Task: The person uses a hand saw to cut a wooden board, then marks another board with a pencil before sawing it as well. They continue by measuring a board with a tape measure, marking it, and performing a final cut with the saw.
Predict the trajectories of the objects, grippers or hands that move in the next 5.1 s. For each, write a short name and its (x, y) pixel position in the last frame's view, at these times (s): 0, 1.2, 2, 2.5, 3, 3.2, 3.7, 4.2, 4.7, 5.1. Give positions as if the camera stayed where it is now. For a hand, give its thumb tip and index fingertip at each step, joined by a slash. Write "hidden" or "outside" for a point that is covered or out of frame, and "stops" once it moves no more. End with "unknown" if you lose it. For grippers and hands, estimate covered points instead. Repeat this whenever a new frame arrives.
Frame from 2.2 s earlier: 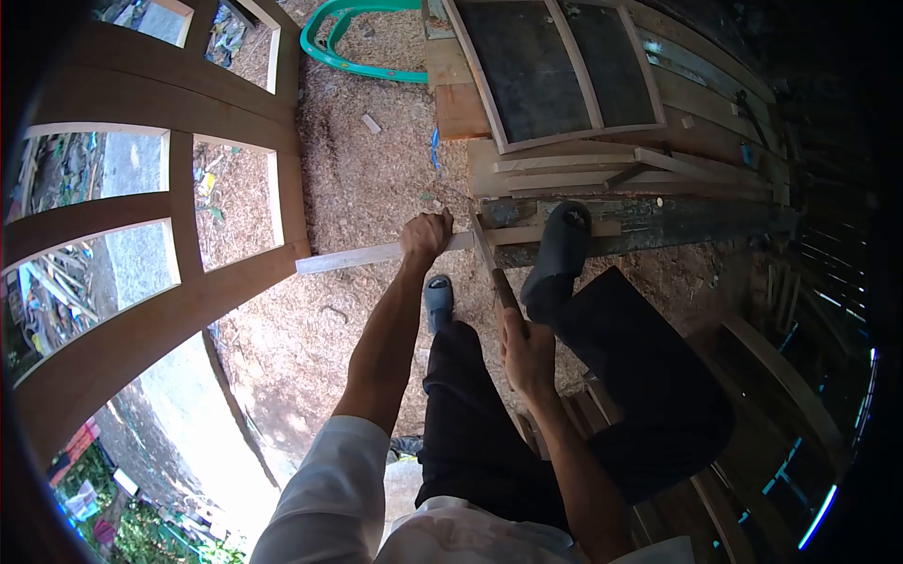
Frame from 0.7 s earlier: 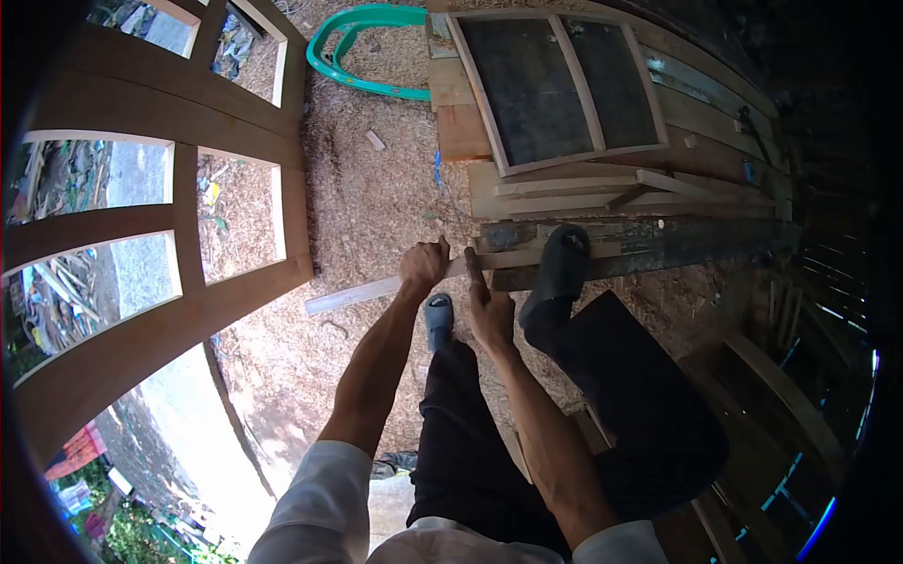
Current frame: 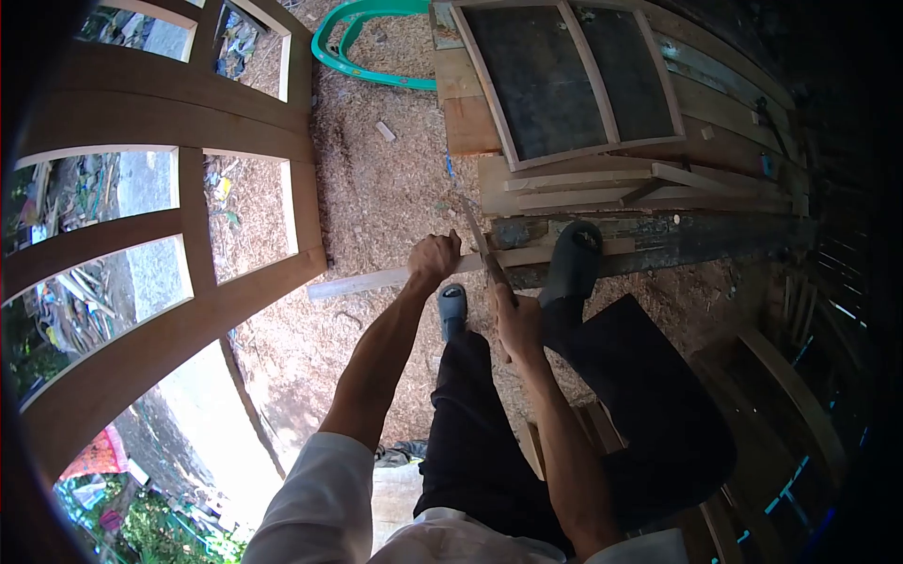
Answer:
hand saw: (487, 254) (636, 311) (708, 296) (675, 228) (663, 221) (662, 196) (659, 184) stops
short wooden board: (391, 278) (474, 365) (604, 343) (576, 258) (565, 256) stops
short wooden board: (543, 254) (543, 254) (543, 254) (543, 254) (543, 254) (543, 254) (543, 254) (562, 259) stops
left hand: (456, 233)/(445, 253) (528, 354)/(505, 341) (509, 370)/(492, 347) (491, 278)/(480, 272) (488, 262)/(477, 255) (491, 261)/(480, 254) (492, 261)/(476, 256) (488, 260)/(477, 249) (490, 259)/(480, 255) (496, 263)/(489, 260)
right hand: (500, 285)/(499, 316) (610, 377)/(602, 372) (691, 344)/(688, 341) (661, 265)/(663, 264) (647, 265)/(653, 258) (658, 251)/(667, 242) (630, 256)/(636, 240) (629, 260)/(632, 236) (632, 250)/(633, 243) (626, 246)/(629, 235)

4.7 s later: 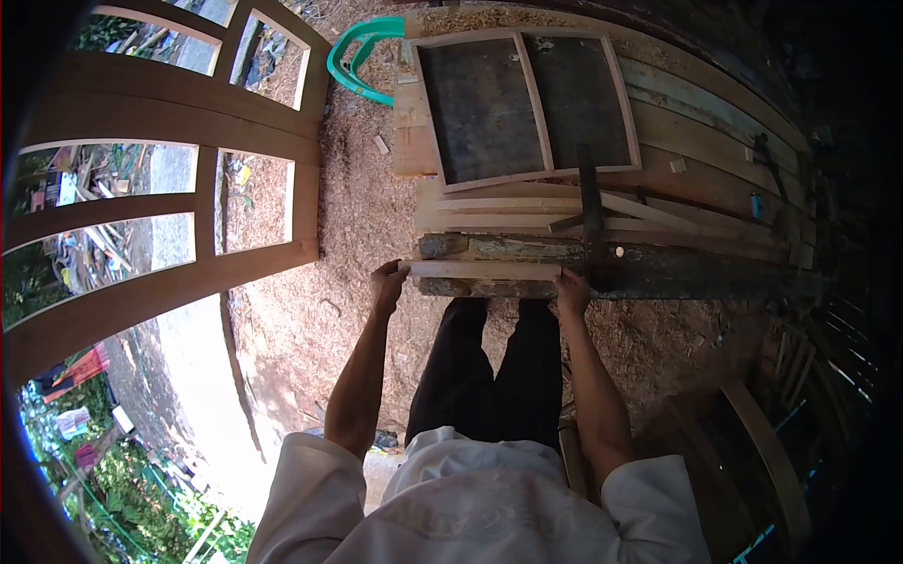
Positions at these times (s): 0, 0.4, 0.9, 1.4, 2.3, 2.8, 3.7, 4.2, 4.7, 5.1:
short wooden board: (481, 269) (482, 270) (484, 271) (484, 271) (481, 264) (613, 346) (631, 422) (639, 416) (697, 371) (714, 301)
short wooden board: (484, 272) (486, 270) (489, 271) (486, 270) (480, 277) (623, 385) (638, 452) (646, 435) (706, 382) (723, 305)
left hand: (409, 265)/(406, 261) (414, 269)/(414, 267) (414, 268)/(412, 268) (408, 259)/(411, 261) (375, 232)/(389, 223) (609, 317)/(605, 297) (599, 464)/(615, 410) (591, 433)/(582, 402) (664, 346)/(647, 335) (669, 273)/(658, 268)
right hand: (555, 275)/(561, 270) (548, 271)/(558, 261) (549, 275)/(557, 266) (554, 258)/(561, 267) (561, 284)/(555, 274) (647, 393)/(679, 374) (737, 401)/(732, 361) (707, 412)/(710, 394) (733, 392)/(732, 388) (753, 326)/(752, 325)

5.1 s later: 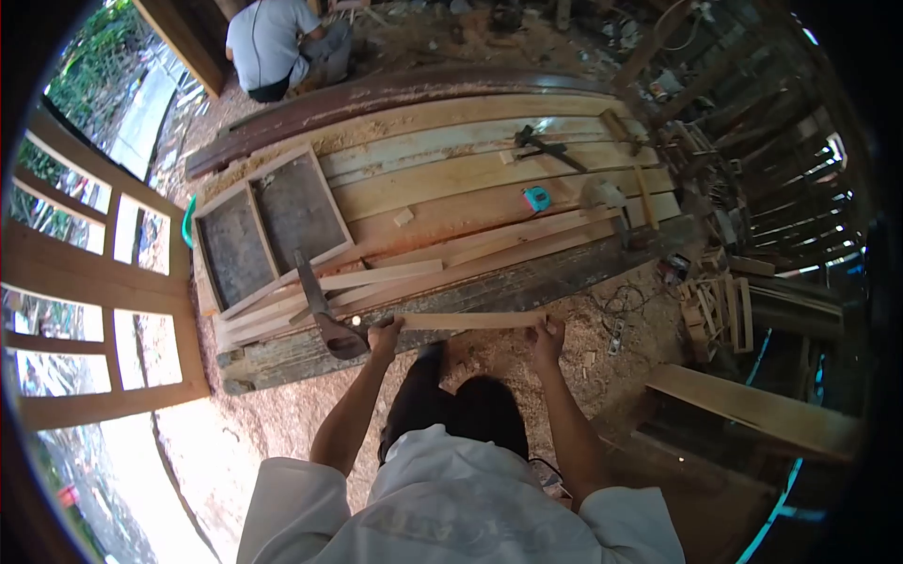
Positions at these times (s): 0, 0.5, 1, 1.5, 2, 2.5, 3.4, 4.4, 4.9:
short wooden board: (468, 321) (451, 316) (453, 316) (450, 318) (451, 317) (451, 318) (452, 318) (460, 314) (460, 314)
short wooden board: (468, 320) (450, 315) (452, 315) (450, 317) (450, 317) (450, 317) (451, 316) (459, 312) (459, 312)
left hand: (401, 319)/(395, 318) (392, 323)/(384, 326) (391, 328)/(384, 326) (393, 333)/(383, 321) (394, 332)/(398, 320) (388, 331)/(380, 331) (396, 332)/(383, 331) (519, 267)/(515, 272) (633, 215)/(629, 215)
right hand: (539, 320)/(545, 319) (507, 303)/(517, 300) (509, 306)/(513, 303) (513, 308)/(519, 297) (505, 304)/(499, 293) (512, 311)/(512, 301) (519, 310)/(526, 308) (614, 307)/(612, 308) (638, 229)/(637, 230)

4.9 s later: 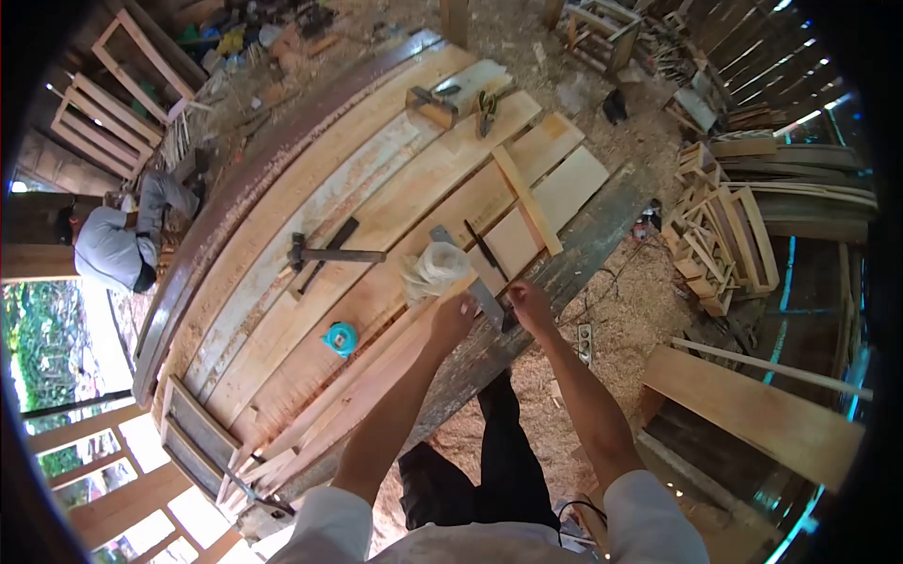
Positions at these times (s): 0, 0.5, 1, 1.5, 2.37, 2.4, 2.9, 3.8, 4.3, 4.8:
black pencil: (483, 247) (480, 245) (488, 276) (365, 488) (382, 475) (387, 477) (399, 512) (377, 481) stops
left hand: (474, 303)/(471, 299) (476, 232)/(466, 235) (489, 274)/(480, 271) (358, 508)/(353, 498) (331, 493)/(327, 487) (331, 489)/(327, 483) (343, 456)/(330, 445) stops
right hand: (510, 292)/(512, 290) (486, 262)/(493, 249) (498, 288)/(500, 283) (367, 501)/(368, 491) (372, 492)/(381, 493) (375, 492)/(383, 493) (385, 508)/(388, 501) (364, 476)/(365, 473) stops

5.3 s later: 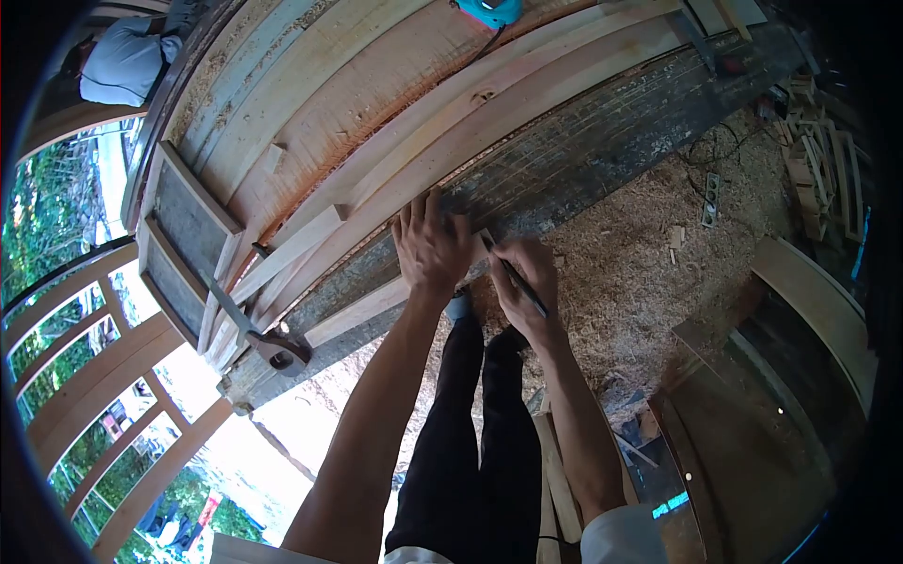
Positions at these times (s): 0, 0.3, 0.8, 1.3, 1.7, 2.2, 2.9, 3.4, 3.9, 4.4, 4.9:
black pencil: (516, 276) (516, 276) (516, 289) (533, 320) (567, 239) (452, 210) (237, 82) (244, 85) stops
left hand: (456, 215)/(437, 189) (453, 215)/(436, 190) (454, 216)/(435, 188) (453, 217)/(432, 188) (448, 212)/(430, 191) (405, 172)/(402, 157) (217, 101)/(217, 96) (226, 123)/(217, 116) (422, 308)/(424, 304) (453, 416)/(461, 411) (291, 418)/(301, 410)
right hand: (496, 258)/(501, 256) (497, 254)/(502, 251) (497, 266)/(501, 264) (509, 308)/(514, 303) (548, 260)/(548, 266) (448, 219)/(451, 205) (234, 76)/(228, 74) (284, 64)/(269, 44) (661, 322)/(663, 324) (655, 142)/(655, 153) (283, 326)/(295, 319)

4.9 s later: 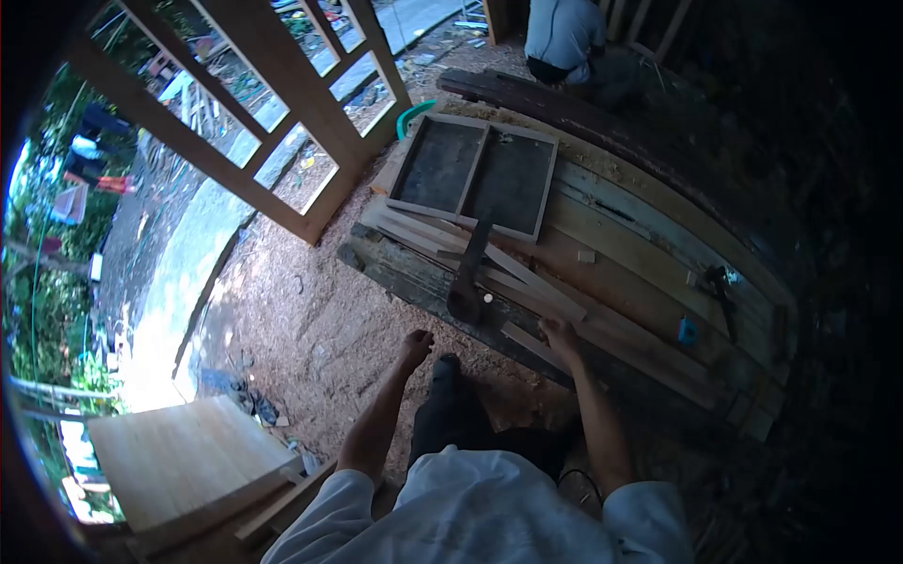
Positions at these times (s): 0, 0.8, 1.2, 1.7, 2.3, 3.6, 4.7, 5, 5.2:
hand saw: (470, 268) (483, 272) (612, 335) (633, 345) (634, 331) (626, 387) (368, 259) (347, 220) (358, 211)
short wooden board: (543, 351) (543, 351) (543, 351) (543, 351) (543, 351) (553, 360) (341, 301) (328, 250) (331, 241)
short wooden board: (543, 350) (543, 350) (543, 350) (550, 355) (575, 339) (614, 318) hidden hidden hidden
left hand: (431, 329)/(431, 331) (468, 307)/(466, 296) (588, 361)/(583, 348) (598, 364)/(601, 351) (571, 333)/(583, 322) (574, 376)/(584, 368) (299, 269)/(309, 269) (292, 238)/(289, 238) (309, 232)/(296, 222)
right hand: (540, 318)/(540, 321) (491, 319)/(496, 302) (581, 379)/(595, 365) (601, 381)/(612, 372) (619, 371)/(630, 363) (617, 401)/(623, 405) (346, 313)/(356, 289) (339, 263)/(344, 244) (351, 247)/(351, 231)

